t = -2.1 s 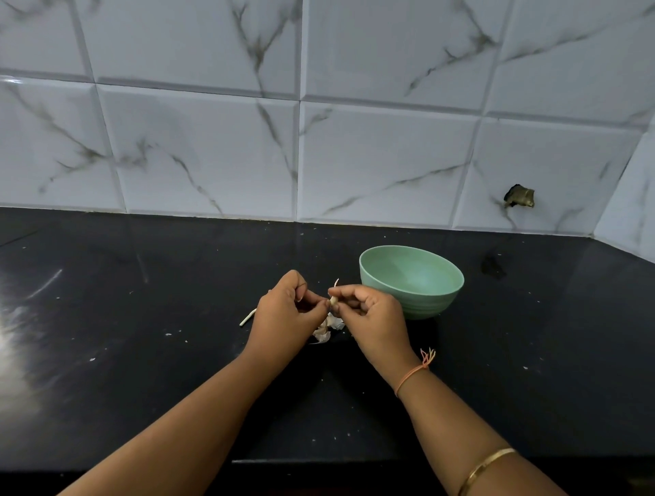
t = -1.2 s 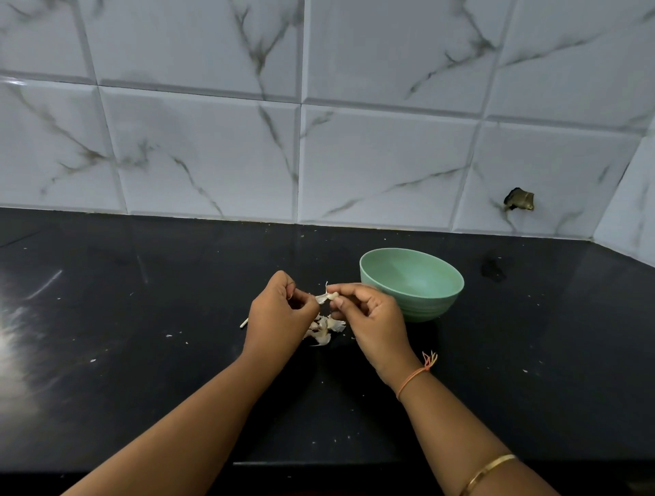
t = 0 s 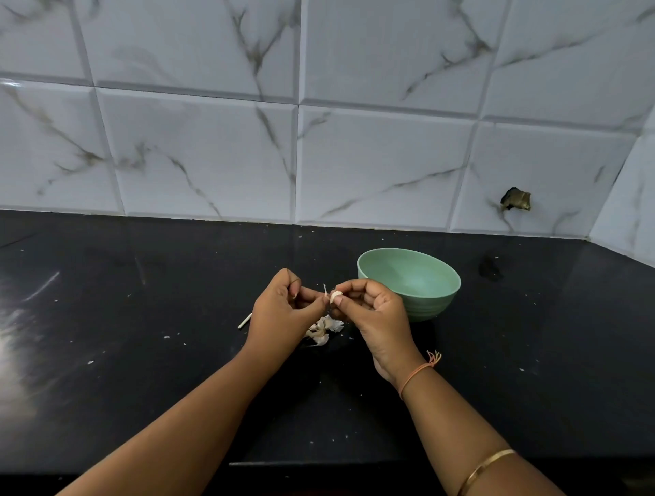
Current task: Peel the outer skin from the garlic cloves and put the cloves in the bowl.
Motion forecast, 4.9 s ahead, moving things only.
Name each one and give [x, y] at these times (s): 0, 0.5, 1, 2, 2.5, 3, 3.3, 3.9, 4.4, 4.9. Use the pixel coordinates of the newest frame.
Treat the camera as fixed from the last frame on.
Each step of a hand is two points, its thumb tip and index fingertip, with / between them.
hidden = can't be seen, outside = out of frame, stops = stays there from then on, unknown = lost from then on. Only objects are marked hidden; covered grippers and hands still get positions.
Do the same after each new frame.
left hand: [325, 298]/[298, 297] [317, 289]/[291, 297] [326, 298]/[298, 297] [324, 297]/[297, 295] [319, 304]/[296, 299] [309, 300]/[289, 299] [314, 299]/[292, 298] [324, 300]/[301, 297] [320, 303]/[300, 297] [315, 304]/[297, 296]
right hand: [333, 298]/[334, 290] [333, 302]/[331, 291] [326, 302]/[330, 295] [329, 308]/[331, 300] [328, 309]/[323, 300] [336, 297]/[329, 288] [341, 302]/[331, 288] [334, 304]/[328, 298] [334, 307]/[325, 301] [332, 302]/[330, 296]

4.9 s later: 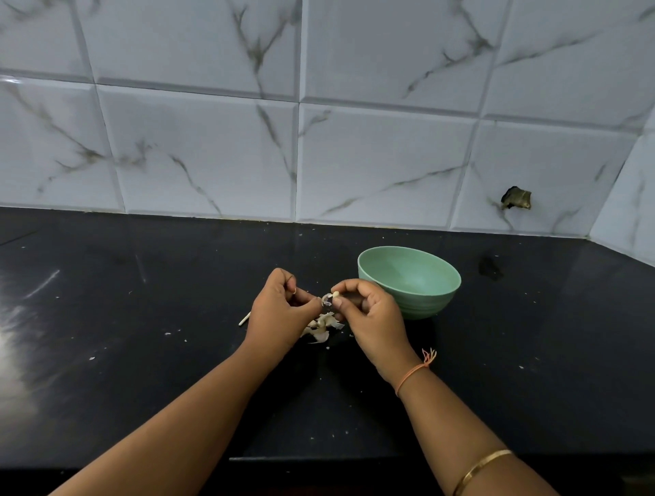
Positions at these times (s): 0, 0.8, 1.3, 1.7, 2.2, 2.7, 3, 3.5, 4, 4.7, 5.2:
left hand: [316, 301]/[298, 293] [310, 293]/[297, 286] [294, 278]/[277, 280] [291, 279]/[276, 280] [298, 279]/[283, 279] [319, 290]/[301, 285] [331, 305]/[314, 292] [333, 301]/[313, 289] [319, 293]/[308, 283] [318, 291]/[304, 285] [330, 301]/[311, 290]
right hand: [333, 299]/[330, 293] [336, 293]/[331, 290] [372, 241]/[371, 242] [371, 246]/[361, 241] [327, 314]/[328, 300] [340, 308]/[332, 302] [335, 305]/[330, 298] [331, 303]/[326, 297] [335, 306]/[328, 295] [354, 309]/[339, 307] [342, 301]/[337, 295]

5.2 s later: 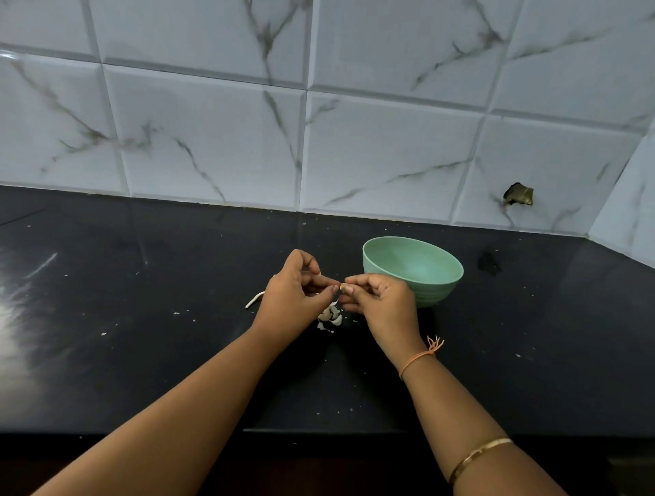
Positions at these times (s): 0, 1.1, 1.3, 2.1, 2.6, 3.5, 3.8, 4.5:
left hand: [335, 287]/[318, 275] [326, 287]/[306, 277] [322, 281]/[303, 273] [329, 290]/[310, 276] [325, 288]/[302, 273] [334, 283]/[308, 274] [331, 286]/[306, 274] [327, 282]/[305, 270]
right hand: [347, 287]/[343, 281] [338, 289]/[335, 282] [347, 283]/[341, 275] [334, 295]/[332, 291] [333, 291]/[335, 289] [343, 288]/[340, 285] [338, 292]/[334, 288] [340, 282]/[341, 277]

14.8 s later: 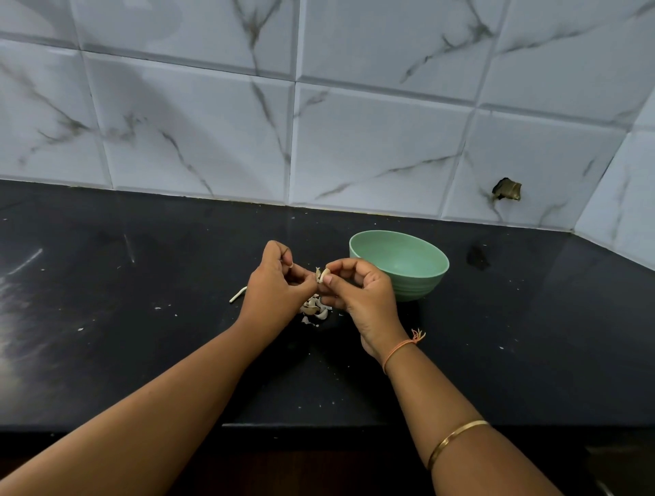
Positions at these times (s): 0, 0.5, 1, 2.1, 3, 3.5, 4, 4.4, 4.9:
garlic clove: [324, 275] [326, 269] [377, 244] hidden hidden hidden hidden hidden hidden
small garlic clove: hidden hidden hidden hidden hidden [328, 282] [339, 259] [328, 291] [334, 277]
left hand: [315, 275]/[293, 266] [311, 269]/[285, 261] [299, 267]/[284, 261] [305, 268]/[288, 260] [300, 267]/[287, 258] [304, 266]/[291, 255] [302, 265]/[290, 254] [311, 263]/[293, 257] [311, 280]/[314, 262]
right hand: [324, 279]/[325, 271] [327, 275]/[328, 265] [389, 234]/[378, 226] [319, 298]/[326, 309] [331, 294]/[320, 287] [329, 283]/[319, 269] [348, 251]/[341, 254] [331, 288]/[324, 291] [343, 276]/[331, 267]

